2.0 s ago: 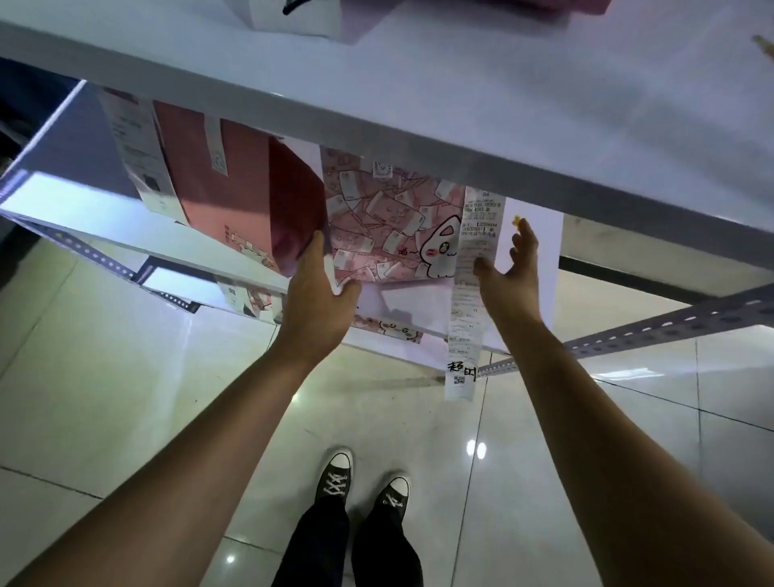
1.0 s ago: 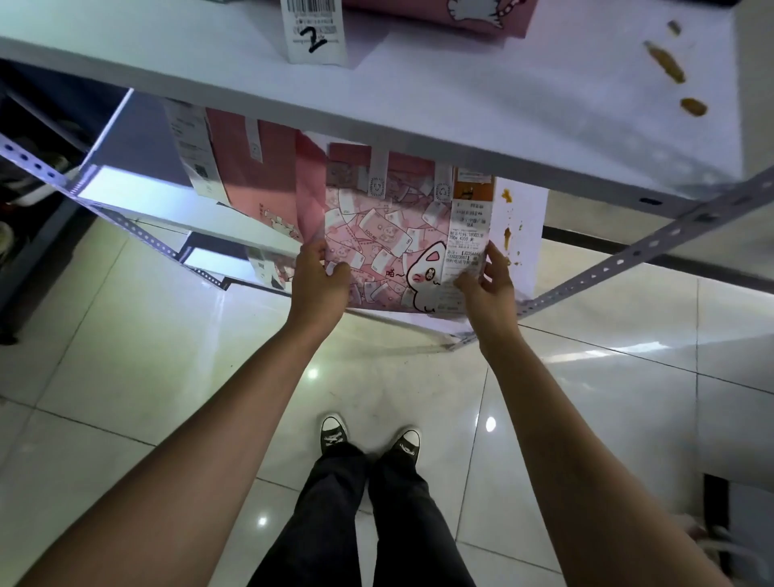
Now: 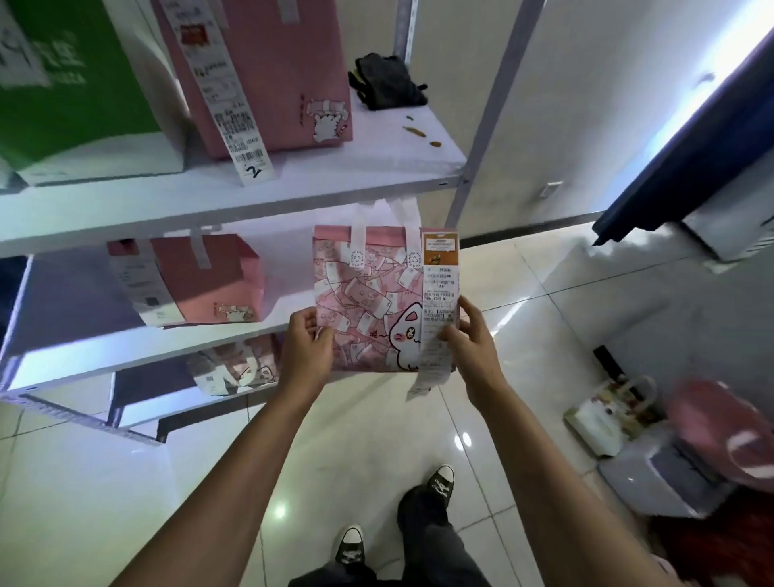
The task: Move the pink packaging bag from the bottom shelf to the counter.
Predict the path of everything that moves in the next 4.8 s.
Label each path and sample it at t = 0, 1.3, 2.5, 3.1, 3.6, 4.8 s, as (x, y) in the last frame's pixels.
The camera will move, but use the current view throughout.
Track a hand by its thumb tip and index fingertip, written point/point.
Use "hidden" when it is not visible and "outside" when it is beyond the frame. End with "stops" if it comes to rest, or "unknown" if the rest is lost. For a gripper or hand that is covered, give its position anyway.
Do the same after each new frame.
pink patterned cartoon bag with long receipt: (385, 299) outside outside outside outside outside
left hand: (328, 325)/(319, 310) (770, 292)/(756, 282) outside outside outside outside
right hand: (442, 331)/(454, 299) outside outside outside outside outside

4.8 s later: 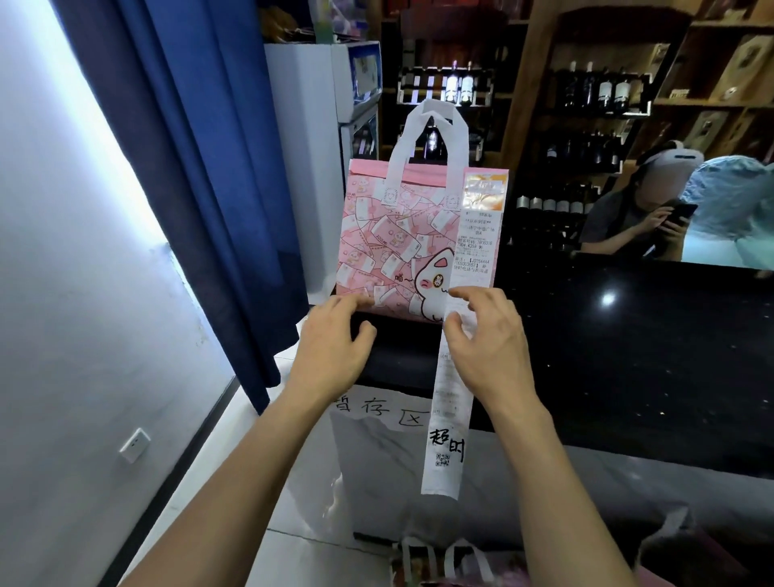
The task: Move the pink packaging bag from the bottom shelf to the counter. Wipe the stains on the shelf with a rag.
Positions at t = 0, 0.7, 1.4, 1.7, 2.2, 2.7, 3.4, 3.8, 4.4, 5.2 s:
left hand: (367, 321)/(374, 302) (217, 552)/(221, 511) unknown
right hand: (454, 315)/(453, 291) (296, 479)/(280, 454) unknown

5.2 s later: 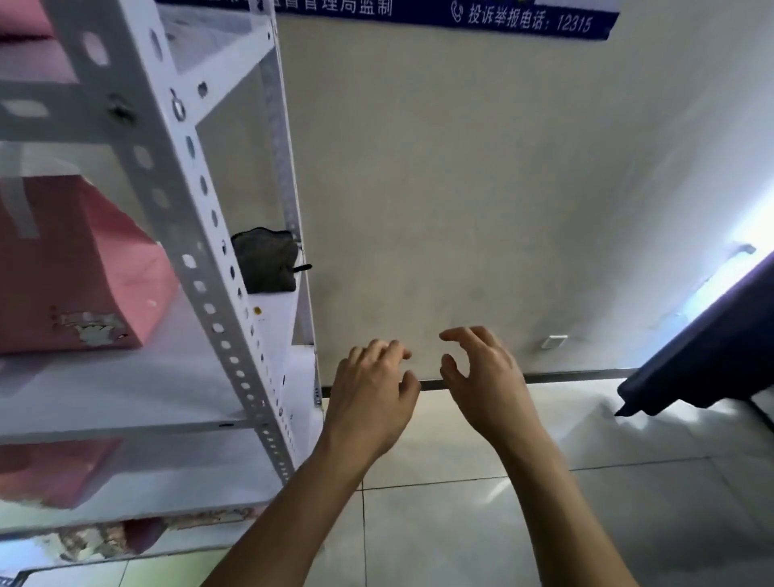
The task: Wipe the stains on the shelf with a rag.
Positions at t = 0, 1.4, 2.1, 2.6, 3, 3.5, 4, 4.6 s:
black rag: (264, 259) (257, 265) (288, 269) (344, 30) (222, 9) (236, 21) (215, 44) (195, 48)
left hand: (413, 365)/(413, 347) (322, 315)/(292, 305) (345, 213)/(315, 201) (341, 107)/(291, 56) (296, 134)/(211, 77) (293, 164)/(216, 96) (276, 167)/(215, 110) (283, 150)/(211, 98)
right hand: (446, 359)/(443, 338) (269, 279)/(242, 253) (313, 278)/(296, 267) (379, 58)/(368, 7) outside (241, 11)/(214, 3) (219, 12)/(163, 12) outside/(133, 6)

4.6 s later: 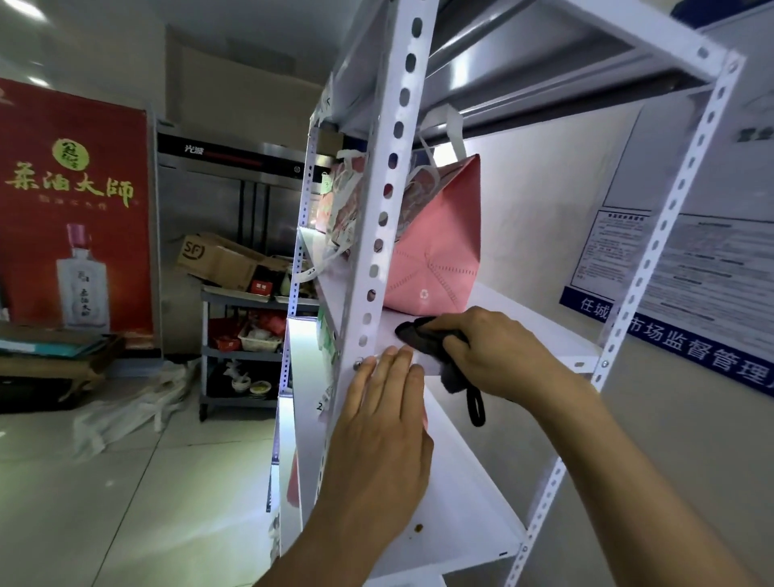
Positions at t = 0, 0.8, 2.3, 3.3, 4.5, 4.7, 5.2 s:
black rag: (441, 347) (452, 342) (491, 351) (499, 348) (488, 458) (462, 495) (414, 520)
left hand: (406, 422)/(410, 372) (410, 420)/(409, 381) (443, 418)/(423, 412) (434, 407)/(423, 356) (433, 485)/(424, 423) outside/(396, 528) outside
right hand: (448, 329)/(417, 321) (456, 330)/(433, 327) (497, 331)/(477, 336) (513, 323)/(508, 336) (515, 460)/(483, 438) (480, 490)/(454, 476) (419, 517)/(406, 502)

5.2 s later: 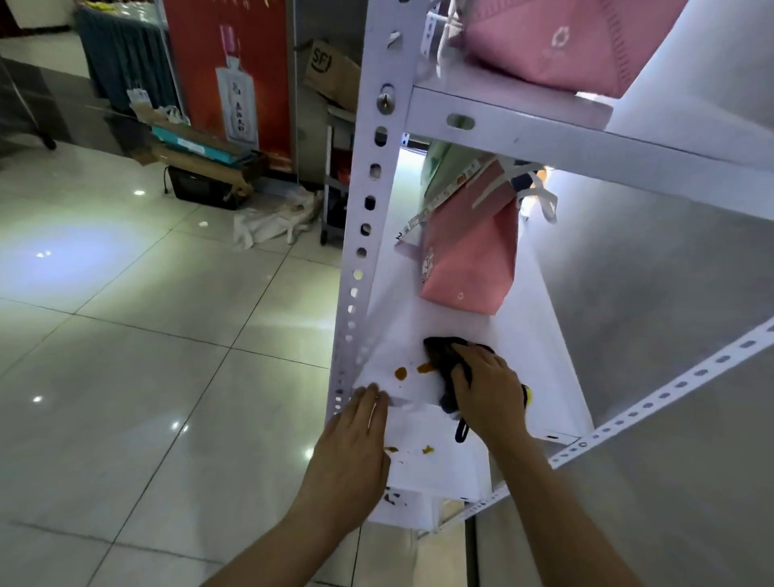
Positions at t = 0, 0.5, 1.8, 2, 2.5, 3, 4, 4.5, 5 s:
black rag: (457, 367) (400, 375) (411, 357) (418, 358) (448, 357) (492, 362) (498, 374) (477, 400) (476, 447)
left hand: (374, 466)/(378, 406) (358, 459)/(373, 414) (355, 463)/(362, 417) (365, 454)/(367, 416) (388, 444)/(386, 403) (397, 456)/(391, 408) (401, 457)/(394, 406) (380, 470)/(389, 405) (370, 541)/(374, 487)
right hand: (462, 365)/(456, 349) (397, 373)/(390, 350) (403, 355)/(406, 340) (408, 354)/(408, 337) (437, 350)/(441, 335) (476, 354)/(481, 341) (487, 369)/(487, 354) (466, 398)/(462, 381) (489, 460)/(486, 432)

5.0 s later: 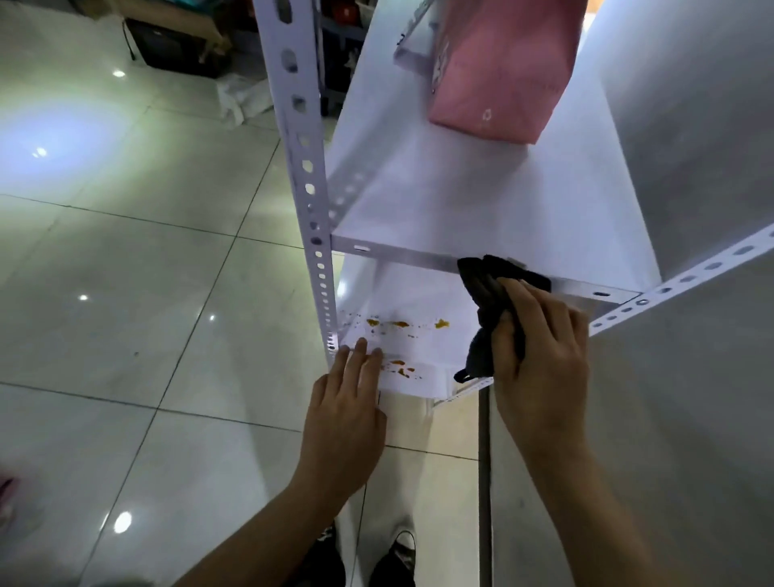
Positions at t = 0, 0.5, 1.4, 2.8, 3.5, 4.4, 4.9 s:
black rag: (498, 305) (467, 376) (377, 315) (411, 308) (414, 331) (423, 321) (394, 309)
left hand: (368, 409)/(373, 355) (375, 450)/(372, 403) (361, 387)/(363, 354) (358, 399)/(360, 388) stops
right hand: (516, 319)/(513, 286) (478, 375)/(471, 353) (372, 327)/(371, 300) (400, 318)/(408, 299) (409, 339)/(415, 317) (412, 330)/(421, 310) (382, 324)/(390, 301)

